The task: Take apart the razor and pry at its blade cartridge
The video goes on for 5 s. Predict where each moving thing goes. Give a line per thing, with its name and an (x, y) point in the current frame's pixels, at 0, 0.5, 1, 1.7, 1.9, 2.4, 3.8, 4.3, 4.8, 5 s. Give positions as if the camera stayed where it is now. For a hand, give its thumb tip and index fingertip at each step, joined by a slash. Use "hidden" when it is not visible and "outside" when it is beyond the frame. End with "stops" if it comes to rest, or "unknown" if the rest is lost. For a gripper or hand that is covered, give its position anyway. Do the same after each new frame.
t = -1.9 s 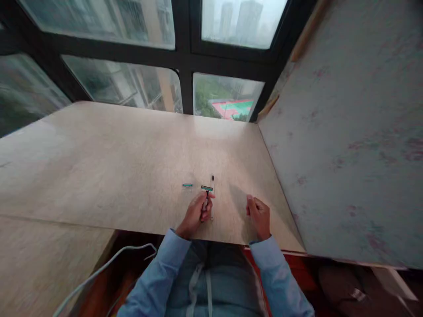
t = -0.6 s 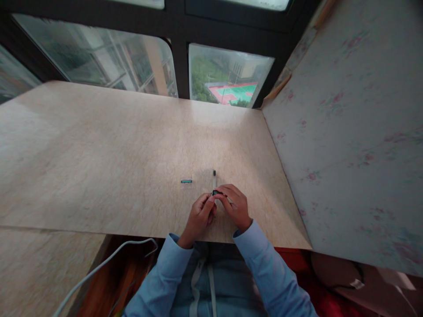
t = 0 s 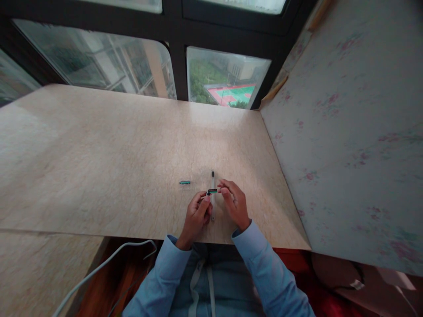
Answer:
white toothbrush with dark bristles: (213, 195) (214, 191) (233, 199) (231, 199) (225, 187) (217, 188) stops
left hand: (210, 196)/(211, 196) (204, 198)/(206, 197) (205, 199)/(208, 197) (208, 199)/(211, 196) (208, 198)/(208, 193) (210, 200)/(209, 192) (210, 204)/(207, 201) stops
right hand: (223, 189)/(218, 181) (216, 192)/(214, 196) (232, 194)/(224, 190) (226, 197)/(221, 195) (222, 185)/(221, 185) (220, 184)/(219, 185) (211, 201)/(207, 195) stops

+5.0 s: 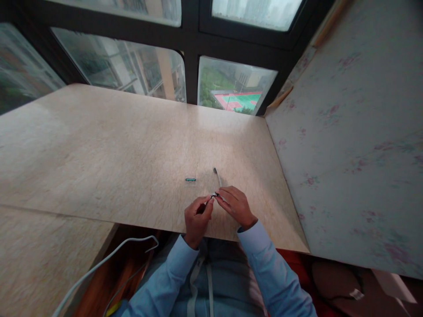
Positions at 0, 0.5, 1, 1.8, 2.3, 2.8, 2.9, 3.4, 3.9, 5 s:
black and silver razor handle: (205, 205) (202, 204) (199, 195) (206, 187) (211, 186) (256, 198) (261, 198) (265, 200) stops
black and green blade cartridge: (218, 195) (223, 193) (227, 186) (230, 185) (234, 184) (275, 210) (280, 212) (282, 211) (243, 200) (203, 200)
left hand: (213, 201)/(213, 199) (210, 200)/(210, 198) (206, 191)/(204, 189) (209, 187)/(208, 184) (215, 186)/(213, 180) (259, 190)/(257, 182) (263, 191)/(262, 183) (271, 190)/(263, 182) (250, 211)/(244, 197) (201, 205)/(208, 198)
right hand: (217, 198)/(213, 194) (223, 196)/(221, 192) (225, 188)/(224, 185) (228, 187)/(224, 184) (233, 185)/(229, 183) (275, 213)/(273, 209) (281, 216)/(278, 212) (285, 215)/(282, 211) (248, 208)/(245, 203) (225, 194)/(223, 194)

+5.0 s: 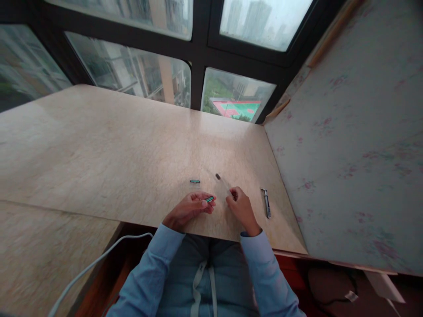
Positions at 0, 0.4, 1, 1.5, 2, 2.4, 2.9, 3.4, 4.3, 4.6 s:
black and green blade cartridge: (210, 200) (214, 209) (211, 206) (208, 198) (213, 196) (211, 196) (214, 195) (213, 196) stops
white toothbrush with dark bristles: (228, 189) (228, 209) (227, 210) (229, 211) (221, 215) (226, 214) (222, 213) (220, 215) (226, 216) (229, 215)
left hand: (208, 204)/(214, 199) (213, 219)/(218, 211) (207, 207)/(217, 205) (204, 197)/(213, 198) (208, 195)/(214, 197) (209, 195)/(214, 196) (209, 196)/(216, 196) (209, 193)/(215, 197) (209, 197)/(214, 199) (207, 198)/(216, 199)
right hand: (229, 196)/(227, 195) (216, 213)/(213, 214) (219, 208)/(212, 201) (232, 214)/(218, 207) (220, 218)/(212, 219) (227, 215)/(215, 217) (223, 215)/(212, 217) (220, 218)/(210, 217) (224, 220)/(215, 214) (227, 216)/(218, 212)

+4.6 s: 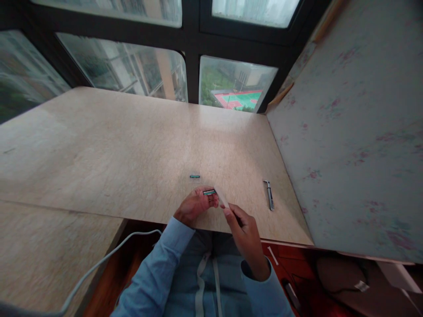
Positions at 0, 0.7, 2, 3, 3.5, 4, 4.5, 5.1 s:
right hand: (225, 210)/(217, 206) (222, 215)/(213, 210) (229, 210)/(221, 207) (224, 217)/(214, 212) (221, 216)/(212, 212) (224, 215)/(216, 213) (228, 214)/(219, 213) (234, 215)/(225, 213)

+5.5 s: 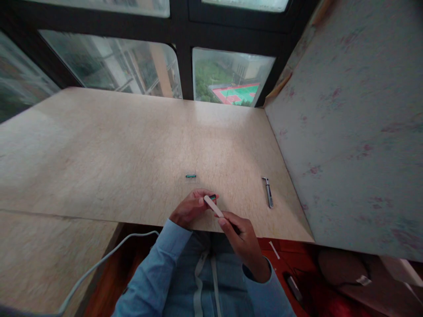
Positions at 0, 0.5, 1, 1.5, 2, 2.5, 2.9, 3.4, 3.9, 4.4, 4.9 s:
white toothbrush with dark bristles: (221, 216) (224, 214) (230, 213) (231, 213) (222, 216) (227, 215) (230, 213) (234, 214) (224, 216) (227, 215) (232, 212)
right hand: (220, 220)/(211, 215) (222, 218)/(214, 215) (228, 216)/(219, 214) (229, 216)/(221, 214) (221, 220)/(213, 216) (224, 219)/(216, 216) (228, 216)/(221, 213) (231, 217)/(222, 214) (222, 219)/(215, 216) (225, 217)/(217, 215) (230, 215)/(222, 213)

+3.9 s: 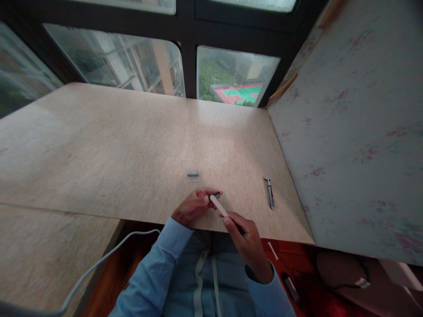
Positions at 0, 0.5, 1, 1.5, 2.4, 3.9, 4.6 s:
black and green blade cartridge: (215, 195) (214, 196) (214, 195) (213, 195) (224, 195) (223, 200) (218, 193)
white toothbrush with dark bristles: (226, 216) (229, 214) (234, 212) (228, 212) (239, 208) (238, 197) (237, 193)
left hand: (209, 201)/(218, 195) (209, 201)/(219, 194) (209, 200)/(219, 193) (208, 201)/(218, 192) (228, 204)/(224, 192) (221, 202)/(228, 199) (214, 193)/(220, 192)
right hand: (225, 219)/(216, 215) (227, 217)/(219, 214) (232, 214)/(224, 212) (227, 215)/(218, 214) (238, 211)/(230, 209) (228, 198)/(223, 204) (227, 194)/(223, 199)

